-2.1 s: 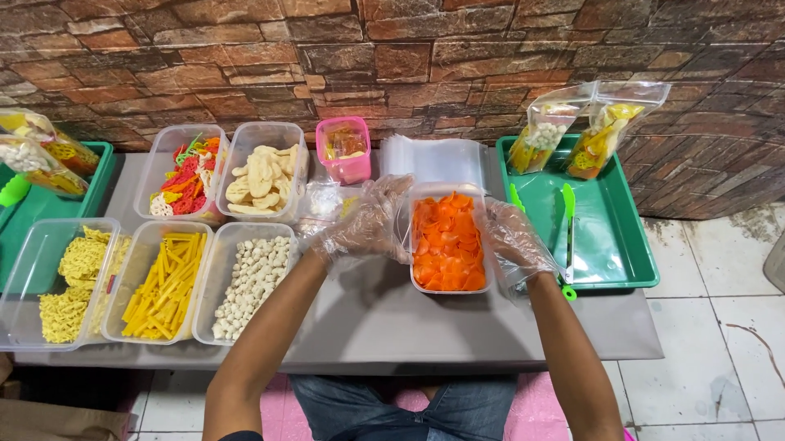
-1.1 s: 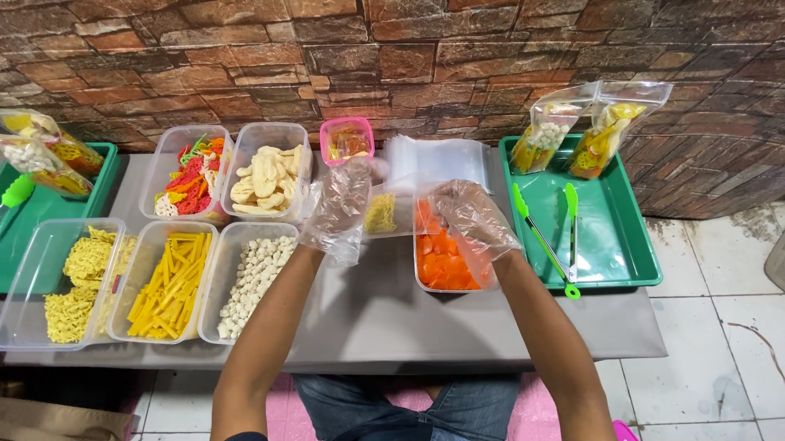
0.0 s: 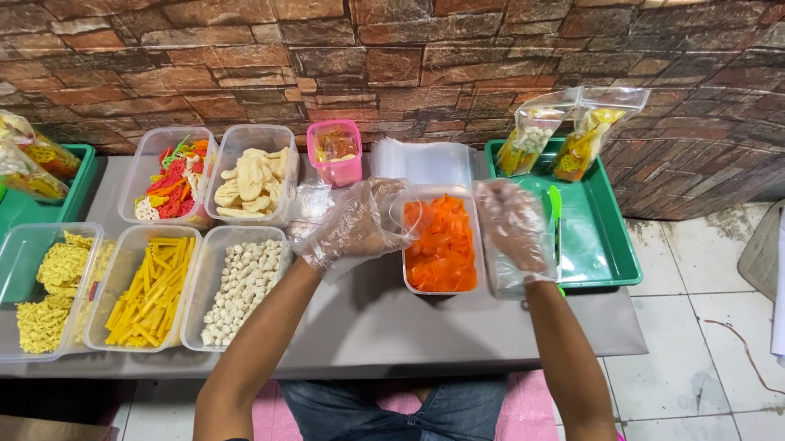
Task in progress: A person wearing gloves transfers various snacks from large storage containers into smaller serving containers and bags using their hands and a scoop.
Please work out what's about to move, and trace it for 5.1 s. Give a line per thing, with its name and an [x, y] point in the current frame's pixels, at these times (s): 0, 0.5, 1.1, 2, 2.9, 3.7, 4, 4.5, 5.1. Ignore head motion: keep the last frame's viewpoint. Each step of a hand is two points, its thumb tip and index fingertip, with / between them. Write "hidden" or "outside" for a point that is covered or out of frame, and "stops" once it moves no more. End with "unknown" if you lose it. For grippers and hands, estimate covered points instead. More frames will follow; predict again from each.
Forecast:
green-tipped metal tongs: [556, 235] [529, 226] [500, 243] [480, 220] [460, 204] [467, 228] [472, 226] [486, 206] [480, 193]
left hand: [411, 240]/[401, 187] [408, 244]/[400, 189] [407, 237]/[399, 184] [409, 238]/[394, 184] [405, 239]/[398, 176] [409, 240]/[399, 173] [406, 241]/[397, 175] [404, 246]/[398, 180] [399, 227]/[392, 169]
right hand: [476, 194]/[487, 188] [500, 237]/[547, 227] [477, 261]/[494, 231] [473, 233]/[483, 234] [458, 227]/[471, 205] [471, 245]/[474, 230] [470, 239]/[475, 231] [502, 225]/[500, 216] [520, 223]/[483, 224]

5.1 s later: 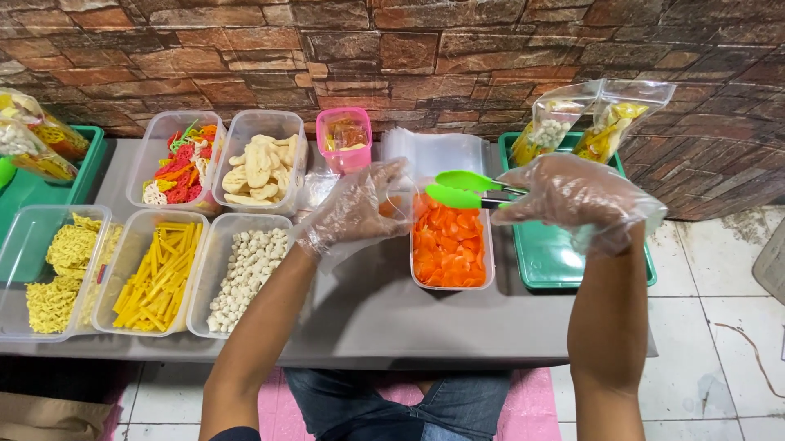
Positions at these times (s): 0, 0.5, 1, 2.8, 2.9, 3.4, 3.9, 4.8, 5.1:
green-tipped metal tongs: [498, 194] [516, 194] [511, 197] [499, 199] [493, 194] [467, 198] [459, 204] [492, 218] [478, 223]
clear zip bag with yellow label: [394, 206] [379, 190] [383, 193] [376, 208] [377, 208] [384, 223] [389, 226] [394, 211] [394, 209]
left hand: [409, 224]/[404, 164] [389, 200]/[374, 136] [390, 206]/[389, 147] [347, 154]/[366, 157] [363, 168]/[372, 161] [411, 213]/[396, 182] [375, 224]/[385, 148] [409, 241]/[405, 176] [400, 193]/[399, 179]
right hand: [537, 225]/[497, 224] [606, 244]/[565, 236] [597, 237]/[562, 237] [520, 231]/[502, 211] [495, 221]/[495, 190] [447, 213]/[463, 183] [443, 220]/[454, 189] [482, 240]/[499, 214] [472, 247]/[487, 217]

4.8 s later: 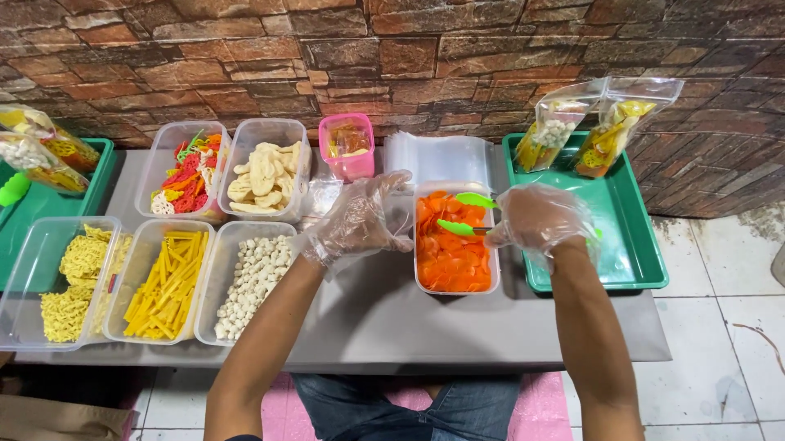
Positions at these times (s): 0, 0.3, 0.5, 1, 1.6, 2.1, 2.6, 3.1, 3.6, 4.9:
green-tipped metal tongs: [495, 220] [482, 226] [478, 229] [500, 220] [480, 226] [490, 223] [505, 211] [488, 212] [486, 230] [490, 208]
left hand: [412, 246]/[407, 180] [401, 198]/[401, 183] [414, 250]/[406, 181] [415, 251]/[409, 182] [417, 254]/[410, 181] stops
right hand: [485, 244]/[503, 216] [476, 250]/[490, 219] [475, 236]/[482, 218] [494, 238]/[505, 229] [464, 265]/[490, 243] [503, 240]/[507, 231] [504, 226]/[511, 213] [493, 233]/[497, 213] [478, 255]/[483, 225] [486, 215]/[516, 221]

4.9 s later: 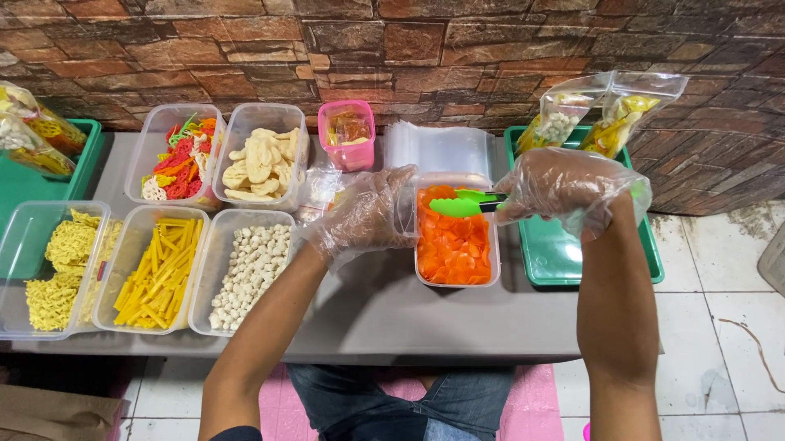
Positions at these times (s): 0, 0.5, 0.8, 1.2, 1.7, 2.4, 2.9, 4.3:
green-tipped metal tongs: [494, 201] [461, 198] [471, 190] [527, 167] [517, 181] [505, 193] [505, 195] [500, 214]
clear zip bag with yellow label: [401, 211] [402, 209] [398, 207] [381, 185] [389, 194] [383, 186] [383, 188] [400, 200]
left hand: [423, 247]/[414, 175] [421, 245]/[414, 162] [417, 218]/[408, 168] [403, 207]/[376, 124] [402, 198]/[380, 124] [406, 200]/[364, 126] [416, 189]/[370, 128] [413, 168]/[408, 155]
right hand: [490, 207]/[521, 214] [466, 211]/[479, 206] [468, 214]/[481, 193] [637, 225]/[577, 197] [512, 206]/[529, 197] [505, 212]/[508, 185] [495, 222]/[519, 195] [489, 238]/[509, 211]

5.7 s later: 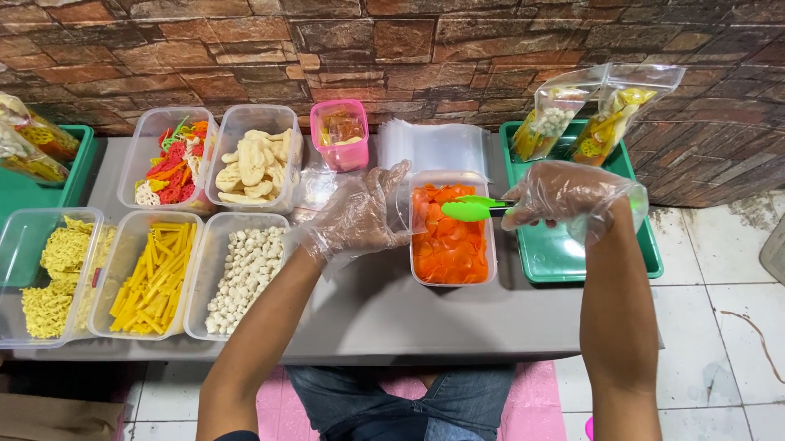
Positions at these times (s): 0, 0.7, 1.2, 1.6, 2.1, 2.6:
green-tipped metal tongs: [503, 208] [464, 198] [500, 191] [504, 197] [502, 200] [499, 206]
clear zip bag with yellow label: [397, 206] [395, 207] [393, 199] [375, 197] stops
left hand: [411, 238]/[403, 164] [414, 243]/[408, 163] [407, 225]/[391, 154] [392, 199]/[365, 126] [401, 201]/[380, 143] [413, 211]/[381, 152]
right hand: [500, 228]/[513, 220] [501, 215]/[513, 192] [502, 215]/[509, 180] [502, 220]/[513, 194] [501, 223]/[555, 211] [489, 229]/[506, 206]

